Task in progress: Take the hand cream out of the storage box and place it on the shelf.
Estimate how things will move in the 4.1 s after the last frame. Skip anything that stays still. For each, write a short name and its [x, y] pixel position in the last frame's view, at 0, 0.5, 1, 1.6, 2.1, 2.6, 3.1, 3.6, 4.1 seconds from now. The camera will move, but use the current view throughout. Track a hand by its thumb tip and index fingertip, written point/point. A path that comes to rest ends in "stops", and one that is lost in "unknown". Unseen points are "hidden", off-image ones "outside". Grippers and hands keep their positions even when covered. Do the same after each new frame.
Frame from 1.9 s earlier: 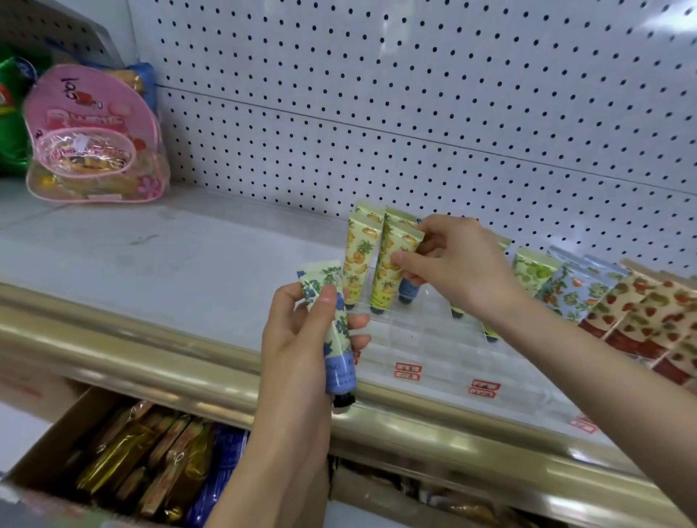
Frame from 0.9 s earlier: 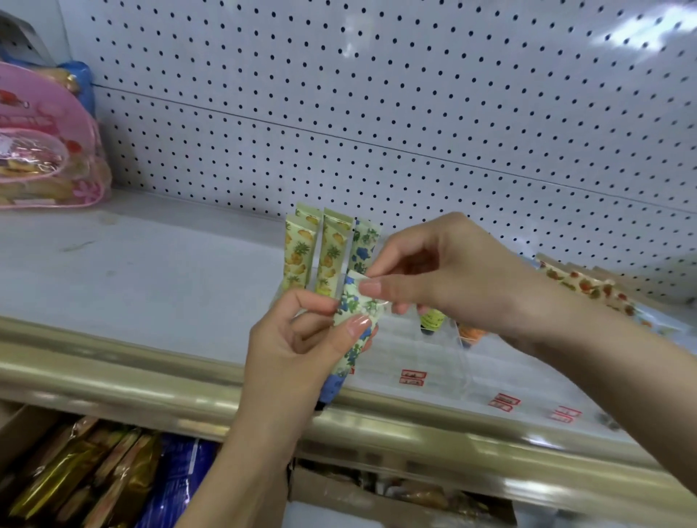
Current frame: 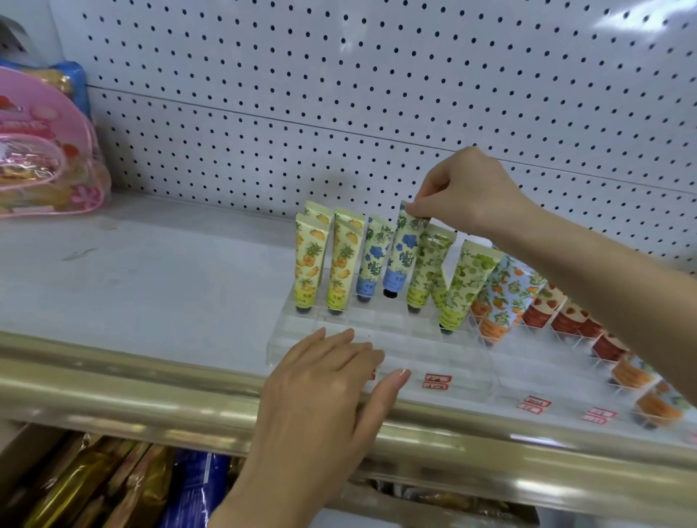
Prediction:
blue floral hand cream tube: [403, 249] [399, 263] [399, 265] [394, 266] [394, 266] hidden hidden hidden hidden
left hand: [399, 366]/[380, 366] [397, 365]/[382, 366] [397, 368]/[378, 362] [404, 373]/[378, 337] outside outside outside outside outside
right hand: [407, 204]/[415, 214] [406, 219]/[412, 227] [403, 226]/[408, 234] [413, 265]/[417, 207] outside outside outside outside outside

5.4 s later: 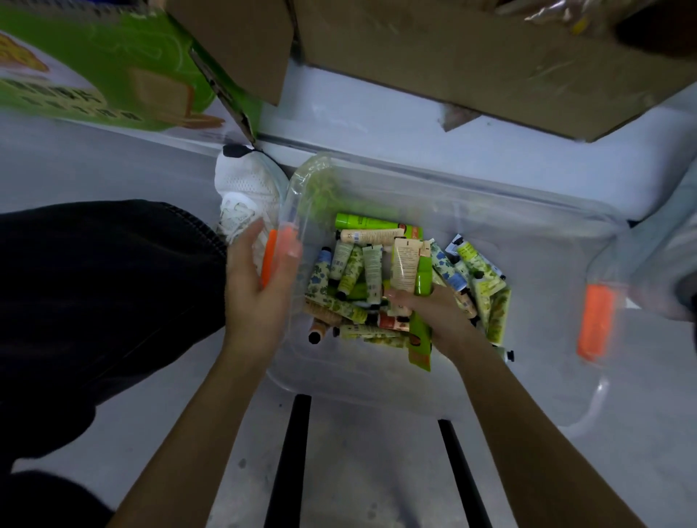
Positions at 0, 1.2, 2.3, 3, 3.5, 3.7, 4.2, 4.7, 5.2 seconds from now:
large bright green tube: [421, 310] [436, 372] [318, 306] [313, 296] [318, 310] [339, 312] [401, 240] hidden hidden
beige strawberry-print hand cream tube: [404, 272] [361, 355] [279, 323] [275, 310] [280, 328] [291, 342] [323, 326] hidden hidden
pineapple-print hand cream tube: [372, 273] [360, 340] hidden hidden hidden hidden hidden hidden hidden
beige strawberry-print hand cream tube: [393, 322] hidden [403, 323] [393, 324] [416, 326] [445, 294] [608, 189] hidden hidden
pineapple-print hand cream tube: [390, 341] [390, 341] [390, 341] [395, 344] [421, 352] [432, 317] [503, 245] hidden hidden
left hand: [291, 238]/[269, 218] [367, 306]/[386, 311] [338, 309]/[335, 287] [328, 293]/[334, 275] [345, 301]/[338, 282] [362, 293]/[337, 254] [434, 175]/[419, 157] unknown
right hand: [382, 296]/[389, 283] [424, 330]/[406, 328] [402, 327]/[406, 313] [382, 334]/[396, 338] [408, 350]/[424, 352] [420, 309]/[414, 305] [490, 275]/[450, 227] unknown

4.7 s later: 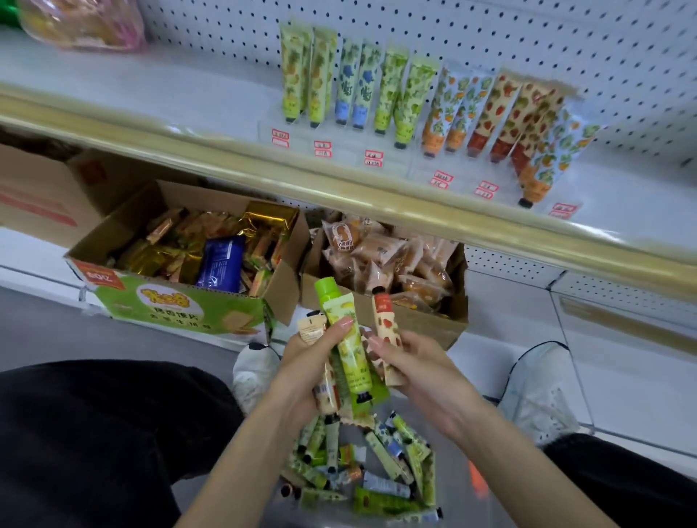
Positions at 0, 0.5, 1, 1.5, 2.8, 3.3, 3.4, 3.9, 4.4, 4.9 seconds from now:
large bright green tube: [340, 340] [365, 171] [432, 100] [432, 104] [451, 132] [433, 147] [415, 146] [234, 80] [203, 95] [210, 97]
beige strawberry-print hand cream tube: [320, 365] [334, 201] [404, 123] [402, 132] [418, 152] [402, 161] [380, 158] [202, 103] [173, 117] [178, 120]
pineapple-print hand cream tube: hidden hidden hidden hidden hidden [420, 178] [397, 170] [221, 103] [189, 115] [192, 111]
beige strawberry-print hand cream tube: [388, 335] [454, 152] [541, 60] [520, 110] hidden hidden hidden hidden hidden hidden
pineapple-print hand cream tube: [351, 346] [377, 184] [444, 100] [441, 118] [459, 145] [458, 129] [452, 104] [341, 59] [271, 52] [273, 70]
left hand: [358, 321]/[361, 327] [392, 140]/[385, 153] [459, 62]/[449, 86] [455, 83]/[455, 103] [478, 113]/[483, 123] [449, 97]/[456, 127] [425, 102]/[431, 126] [236, 67]/[254, 72] [200, 79]/[211, 76] [209, 84]/[220, 81]
right hand: [364, 342]/[360, 342] [464, 155]/[458, 152] [546, 38]/[565, 33] [526, 87]/[544, 86] [475, 61]/[486, 98] [472, 73]/[474, 95] [474, 47]/[476, 72] [351, 7]/[363, 23] [284, 9]/[293, 23] [283, 32]/[289, 43]

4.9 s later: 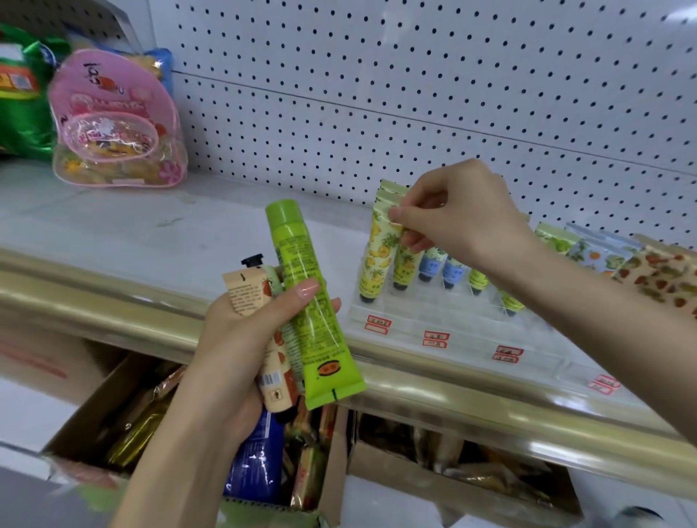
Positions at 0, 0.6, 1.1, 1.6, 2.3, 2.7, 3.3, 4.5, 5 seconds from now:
large bright green tube: [311, 305] [335, 308] [407, 297] [639, 354] outside outside outside outside outside
beige strawberry-print hand cream tube: [266, 343] [284, 345] [359, 347] [536, 373] [679, 452] outside [696, 399] [656, 371] [660, 373]
pineapple-print hand cream tube: [285, 327] [302, 325] [375, 322] [567, 376] outside outside outside outside outside
left hand: [318, 296]/[319, 275] [338, 303]/[332, 270] [417, 293]/[401, 268] [600, 320]/[579, 304] outside outside outside outside/[687, 293] outside/[685, 296]
right hand: [393, 207]/[401, 220] [395, 211]/[400, 221] [437, 325]/[441, 342] [663, 386]/[660, 392] outside outside outside outside outside

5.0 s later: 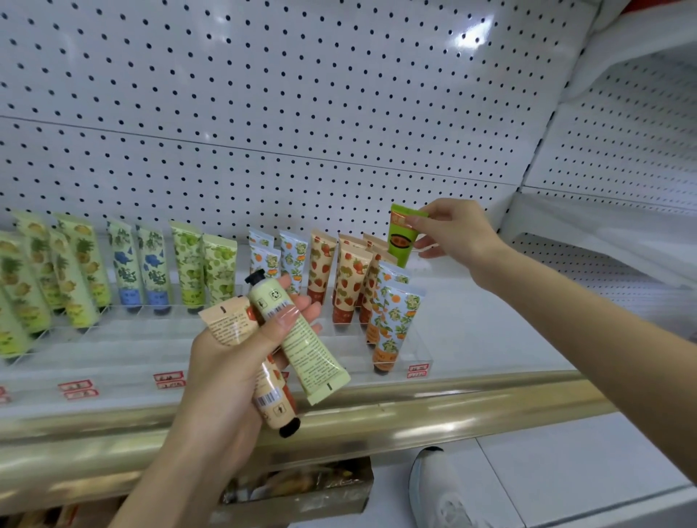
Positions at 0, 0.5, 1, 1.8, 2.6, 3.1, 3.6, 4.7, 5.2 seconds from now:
beige strawberry-print hand cream tube: [257, 366] [255, 364] [169, 375] [56, 424] outside outside outside [203, 389] [292, 347]
pineapple-print hand cream tube: [297, 339] [296, 333] [219, 317] [151, 321] [101, 286] [110, 289] [102, 290] [69, 295] [69, 295]
left hand: [293, 320]/[294, 285] [277, 310]/[280, 275] [140, 312]/[160, 270] outside/[22, 321] outside outside outside [121, 391]/[203, 378] [246, 404]/[264, 395]
right hand: [408, 216]/[410, 223] [420, 190]/[415, 192] [189, 321]/[219, 359] [117, 314]/[110, 320] [15, 261]/[32, 271] [32, 273]/[52, 274] [27, 278]/[38, 283] [124, 340]/[130, 350] [220, 362]/[238, 329]

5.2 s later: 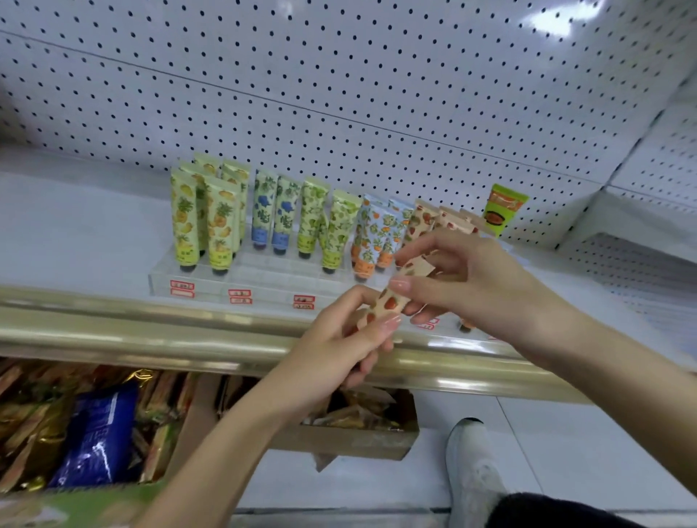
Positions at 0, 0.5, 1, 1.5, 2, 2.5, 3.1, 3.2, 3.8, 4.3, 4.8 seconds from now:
beige strawberry-print hand cream tube: [397, 294] [446, 274] [419, 238] [419, 249] [420, 248] [408, 254] [408, 254] hidden hidden hidden hidden
left hand: [399, 317]/[398, 319] [417, 317]/[413, 297] [389, 319]/[371, 310] [385, 319]/[368, 309] [385, 318]/[369, 308] [379, 356]/[362, 313] outside outside outside outside outside
right hand: [388, 282]/[391, 262] [470, 258]/[478, 256] [431, 214]/[438, 210] [422, 225]/[430, 221] [427, 220]/[430, 205] [431, 282]/[411, 234] outside/[361, 498] outside/[362, 524] outside outside outside

